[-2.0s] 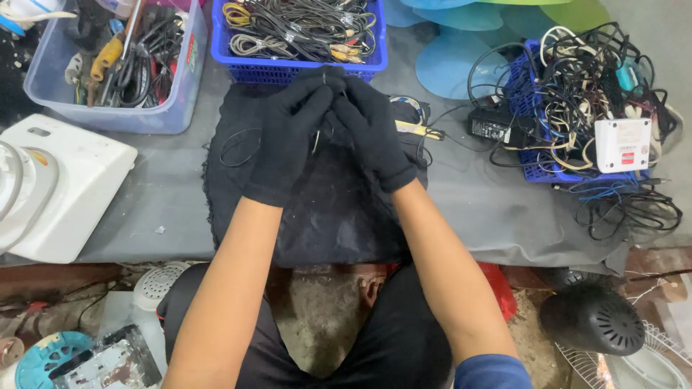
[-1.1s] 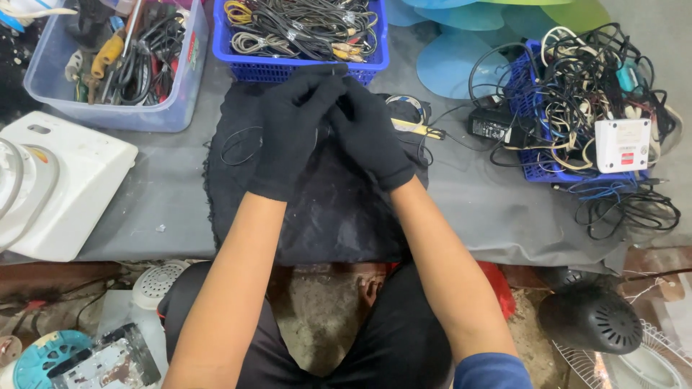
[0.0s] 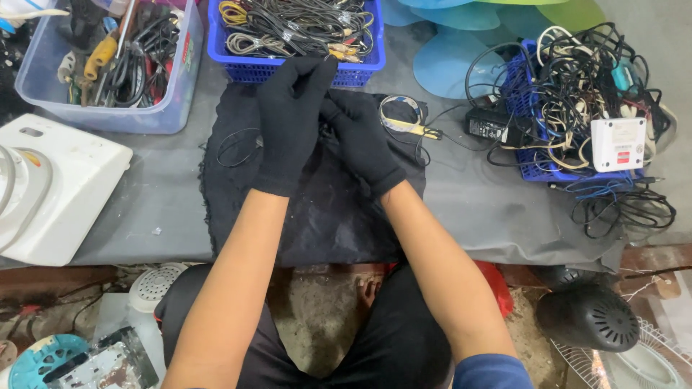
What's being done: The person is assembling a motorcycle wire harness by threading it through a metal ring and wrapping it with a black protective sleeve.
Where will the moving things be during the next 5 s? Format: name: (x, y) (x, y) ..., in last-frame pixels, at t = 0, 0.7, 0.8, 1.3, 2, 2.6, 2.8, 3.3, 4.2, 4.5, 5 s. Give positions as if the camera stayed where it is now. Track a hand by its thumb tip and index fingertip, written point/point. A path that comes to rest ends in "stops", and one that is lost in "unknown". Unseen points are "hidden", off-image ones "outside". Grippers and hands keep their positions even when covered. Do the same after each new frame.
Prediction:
thin black cable: (322, 113) (357, 112) (365, 112) (349, 109) (320, 109) (320, 120) (328, 119) (333, 114) (338, 127) (340, 123) (349, 103)
left hand: (331, 66)/(332, 71) (352, 108)/(357, 106) (361, 120)/(369, 98) (344, 114)/(337, 130) (324, 97)/(322, 101) (338, 121)/(336, 105) (332, 114)/(328, 108) (330, 118)/(327, 107) (323, 121)/(325, 98) (335, 111)/(331, 97) (347, 94)/(352, 121)
right hand: (316, 96)/(326, 120) (384, 75)/(364, 78) (393, 73)/(376, 76) (363, 76)/(349, 84) (328, 128)/(332, 118) (330, 124)/(345, 119) (336, 123)/(347, 122) (326, 112)/(325, 109) (340, 108)/(338, 111) (340, 103)/(338, 115) (368, 69)/(360, 89)

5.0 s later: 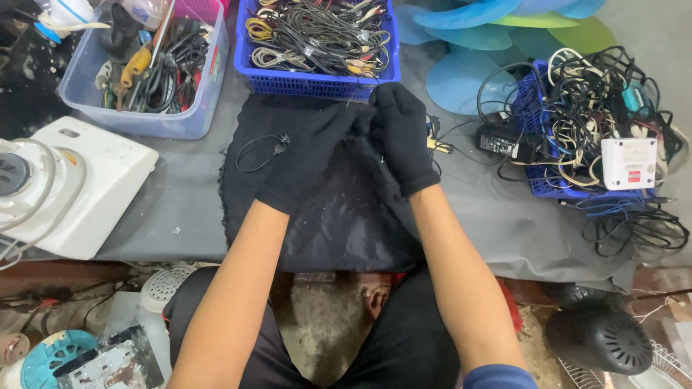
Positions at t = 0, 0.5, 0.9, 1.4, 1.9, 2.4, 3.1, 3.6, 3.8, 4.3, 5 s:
thin black cable: (365, 115) (337, 112) (334, 109) (359, 119) (374, 120) (390, 134) (367, 126) (337, 114) (335, 115) (339, 123) (349, 129)
left hand: (364, 106)/(368, 132) (343, 101)/(338, 91) (337, 96)/(330, 86) (357, 111)/(359, 104) (368, 122)/(367, 121) (377, 142)/(368, 150) (378, 139)/(369, 139) (345, 126)/(346, 122) (335, 124)/(334, 120) (345, 105)/(335, 132) (340, 130)/(343, 109)
right hand: (384, 84)/(375, 102) (343, 106)/(345, 100) (327, 110)/(327, 97) (369, 86)/(357, 107) (391, 82)/(380, 103) (424, 78)/(416, 102) (366, 90)/(372, 84) (338, 130)/(339, 106) (341, 132)/(341, 116) (347, 134)/(350, 116) (342, 134)/(338, 114)

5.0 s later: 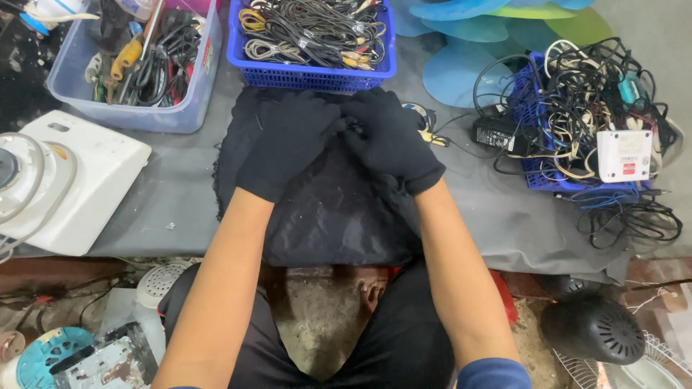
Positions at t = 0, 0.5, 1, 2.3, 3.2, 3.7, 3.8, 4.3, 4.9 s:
thin black cable: (344, 124) (357, 144) (365, 105) (338, 99) (390, 110) (396, 114) (396, 110) (338, 109) (341, 107)
left hand: (335, 126)/(339, 105) (356, 130)/(359, 103) (334, 92)/(341, 106) (322, 86)/(327, 87) (381, 140)/(379, 132) (373, 149)/(365, 148) (372, 149)/(361, 152) (344, 119)/(341, 133) (338, 113)/(343, 119)
right hand: (337, 129)/(333, 109) (345, 109)/(338, 112) (372, 81)/(362, 97) (348, 89)/(345, 110) (411, 84)/(397, 98) (433, 73)/(415, 84) (427, 65)/(409, 78) (340, 96)/(336, 98) (344, 96)/(345, 99)

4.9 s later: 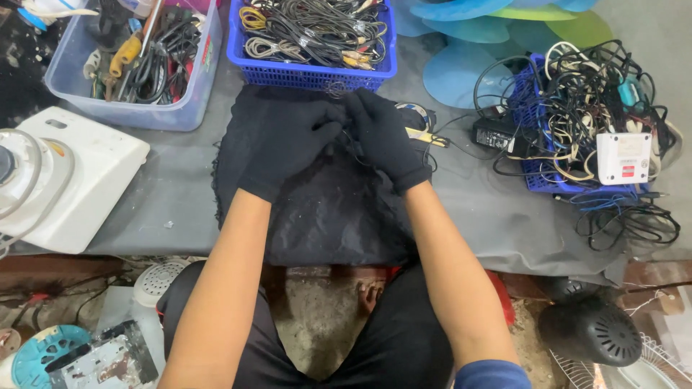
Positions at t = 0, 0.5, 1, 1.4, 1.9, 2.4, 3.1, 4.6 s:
thin black cable: (343, 106) (348, 114) (355, 110) (375, 111) (388, 107) (392, 98) (396, 100) (330, 100)
left hand: (340, 112)/(345, 119) (350, 118)/(354, 117) (344, 109)/(331, 105) (368, 123)/(359, 118) (367, 134)/(367, 135) (378, 125)/(377, 122) (385, 136)/(377, 137) (332, 85)/(337, 93)
right hand: (346, 96)/(347, 99) (342, 96)/(335, 104) (359, 88)/(353, 109) (381, 77)/(371, 95) (409, 77)/(390, 93) (406, 79)/(393, 91) (419, 74)/(399, 90) (340, 119)/(343, 97)

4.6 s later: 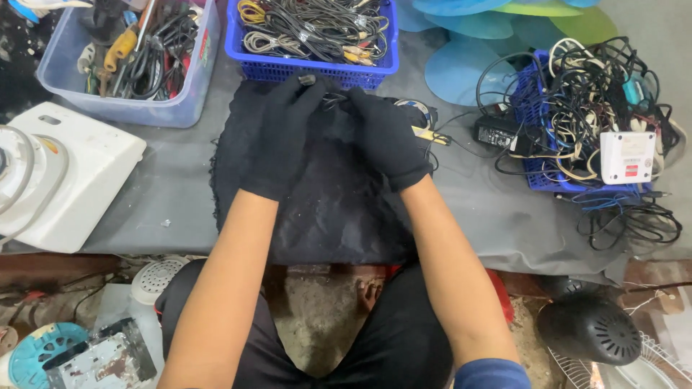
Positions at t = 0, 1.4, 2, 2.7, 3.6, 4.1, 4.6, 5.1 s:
thin black cable: (331, 97) (366, 124) (370, 118) (362, 120) (334, 114) (333, 116) (336, 121) (348, 112)
roll of clear tape: (412, 115) (412, 115) (410, 116) (436, 71) (367, 128) (357, 133) (353, 142) (361, 138)
left hand: (334, 82)/(339, 90) (347, 114)/(360, 95) (341, 113)/(363, 85) (337, 121)/(345, 108) (339, 96)/(332, 107) (327, 114)/(334, 105) (331, 118)/(344, 107) (349, 139)/(346, 113)
right hand: (341, 117)/(344, 94) (438, 79)/(438, 79) (420, 96)/(412, 95) (448, 58)/(448, 52) (380, 106)/(373, 117) (374, 116)/(361, 127) (362, 128)/(358, 150) (358, 113)/(348, 131)

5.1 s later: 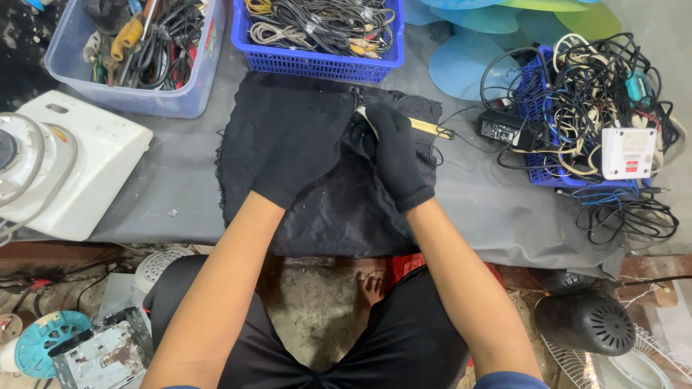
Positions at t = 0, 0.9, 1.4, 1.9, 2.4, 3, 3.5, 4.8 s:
thin black cable: (353, 104) (348, 111) (346, 115) (350, 117) (348, 118) (346, 116) (344, 116) (357, 118)
roll of clear tape: (365, 130) (367, 140) (363, 142) (361, 142) (362, 148) (349, 152) (348, 146) (349, 158)
left hand: (353, 130)/(350, 105) (350, 134)/(348, 113) (356, 131)/(344, 124) (351, 120)/(354, 113) (355, 123)/(342, 117) (351, 111)/(331, 117) (345, 106)/(337, 107) (354, 130)/(354, 113)
right hand: (362, 105)/(352, 123) (362, 114)/(346, 128) (356, 116)/(349, 118) (357, 114)/(350, 134) (358, 125)/(344, 133) (350, 128)/(343, 151) (357, 128)/(351, 140) (360, 117)/(352, 133)

